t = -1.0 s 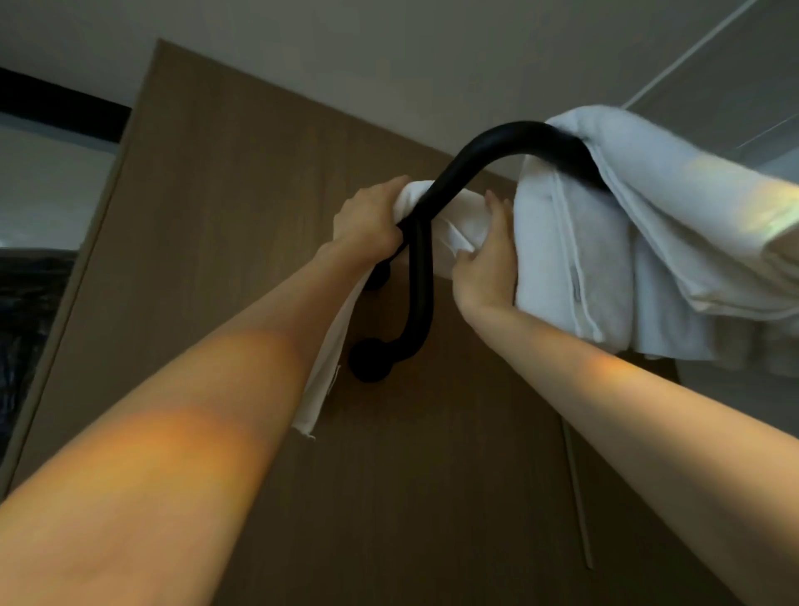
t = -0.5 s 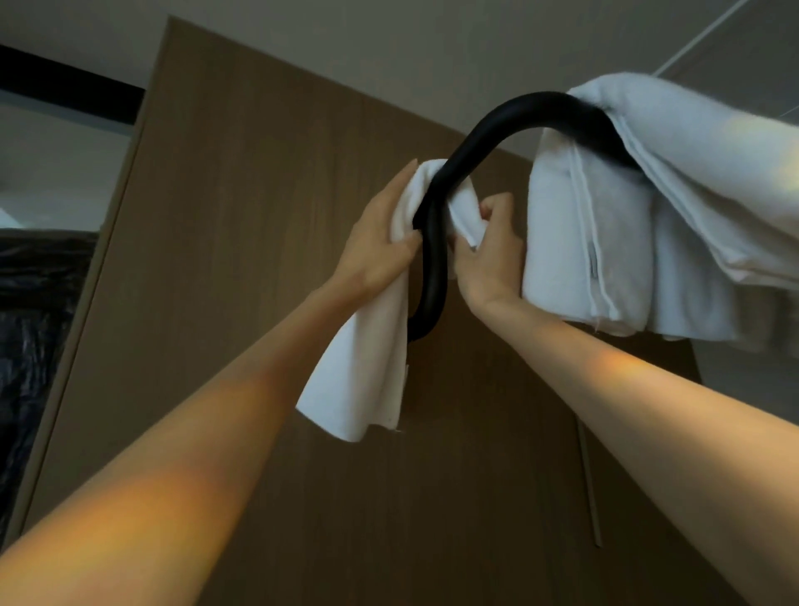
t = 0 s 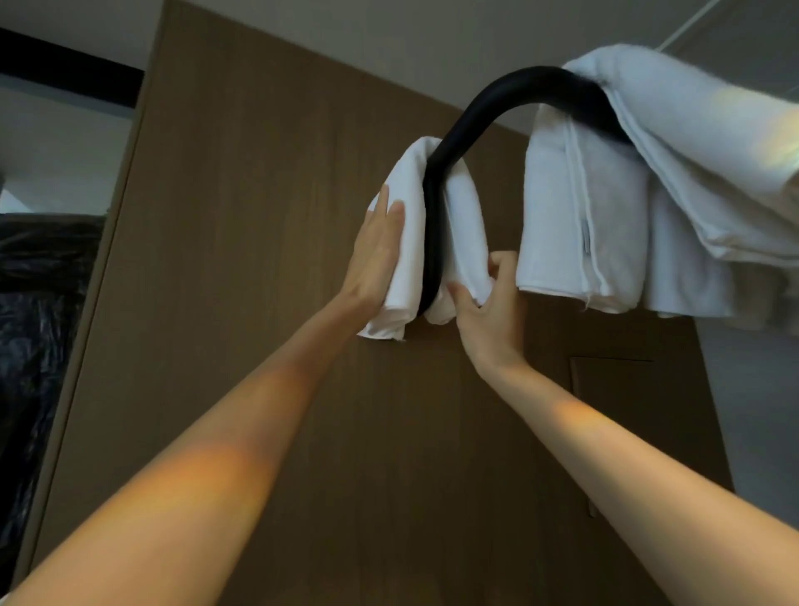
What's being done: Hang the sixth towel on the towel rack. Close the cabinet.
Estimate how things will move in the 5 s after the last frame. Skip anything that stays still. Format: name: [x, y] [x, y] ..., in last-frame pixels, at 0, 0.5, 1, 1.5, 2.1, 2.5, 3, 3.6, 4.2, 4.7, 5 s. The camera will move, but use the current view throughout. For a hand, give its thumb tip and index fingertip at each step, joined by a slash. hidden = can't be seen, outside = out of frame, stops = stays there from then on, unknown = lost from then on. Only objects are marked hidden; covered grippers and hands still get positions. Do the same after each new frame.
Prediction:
small white towel: [412, 237] [421, 236] [418, 234] [426, 226] [513, 254] [513, 254] [513, 254] hidden hidden hidden hidden
left hand: [405, 197]/[387, 179] [406, 212]/[406, 204] [405, 206]/[383, 196] [424, 235]/[412, 229] [424, 326]/[394, 285] [537, 563]/[479, 432] unknown
right hand: [451, 279]/[477, 265] [458, 305]/[473, 290] [453, 245]/[449, 221] [451, 258]/[439, 231] [460, 359]/[469, 298] [664, 588]/[616, 469] unknown

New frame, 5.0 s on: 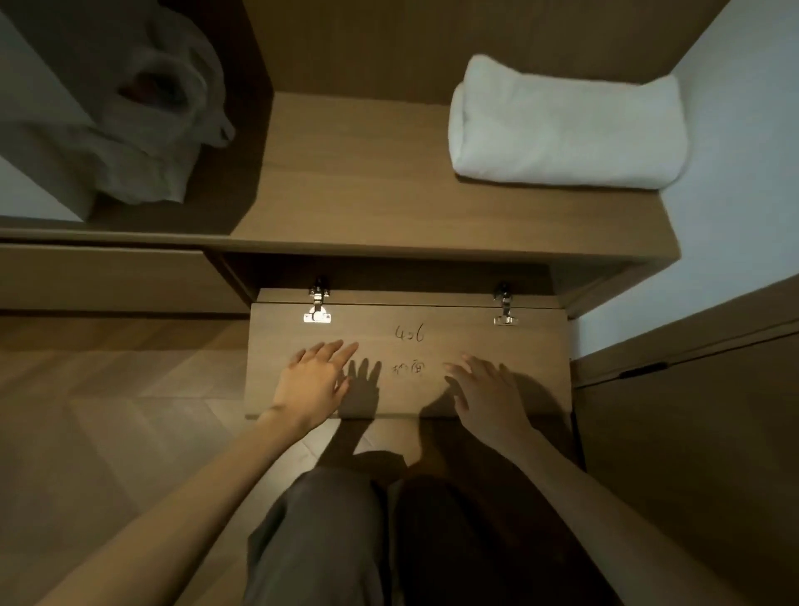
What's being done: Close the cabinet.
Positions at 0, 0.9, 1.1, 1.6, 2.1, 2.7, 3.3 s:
wooden drop-down cabinet door: [409, 360] [413, 356] [414, 359] [417, 358] [420, 327] [415, 302] [416, 295]
left hand: [351, 371]/[357, 333] [330, 409]/[357, 368] [329, 411]/[359, 371] [321, 385]/[349, 356] [319, 303]/[338, 254] [312, 261]/[331, 223] [329, 263]/[337, 216]
right hand: [453, 391]/[445, 359] [442, 408]/[409, 368] [440, 408]/[408, 371] [444, 388]/[418, 364] [462, 310]/[455, 261] [460, 267]/[453, 229] [448, 264]/[448, 227]

